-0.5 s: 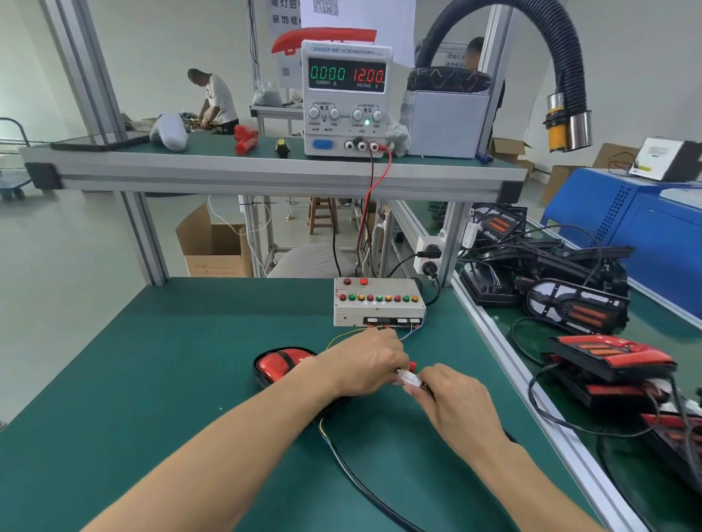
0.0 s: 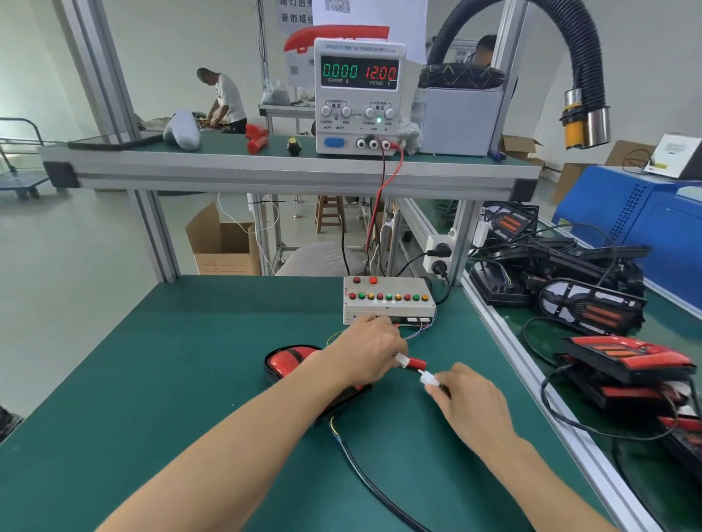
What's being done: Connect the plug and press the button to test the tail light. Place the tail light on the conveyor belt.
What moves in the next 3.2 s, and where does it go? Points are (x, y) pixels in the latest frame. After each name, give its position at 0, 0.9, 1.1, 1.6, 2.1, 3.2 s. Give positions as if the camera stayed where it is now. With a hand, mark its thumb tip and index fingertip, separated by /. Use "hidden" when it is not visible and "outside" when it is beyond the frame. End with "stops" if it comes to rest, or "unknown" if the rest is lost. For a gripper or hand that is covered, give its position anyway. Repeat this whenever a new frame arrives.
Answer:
red and black tail light with cable: (307, 373) (313, 383) (298, 401) (395, 446) (532, 513) hidden
white test connector with colored wires: (403, 360) (414, 390) stops
left hand: (398, 357)/(402, 352) (299, 399)/(307, 412) (265, 416)/(286, 418) (352, 389)/(385, 383) (484, 365)/(516, 415) outside
right hand: (426, 378)/(438, 392) (504, 447)/(501, 441) (519, 454)/(505, 443) (479, 377)/(455, 398) (614, 488)/(578, 461) unknown

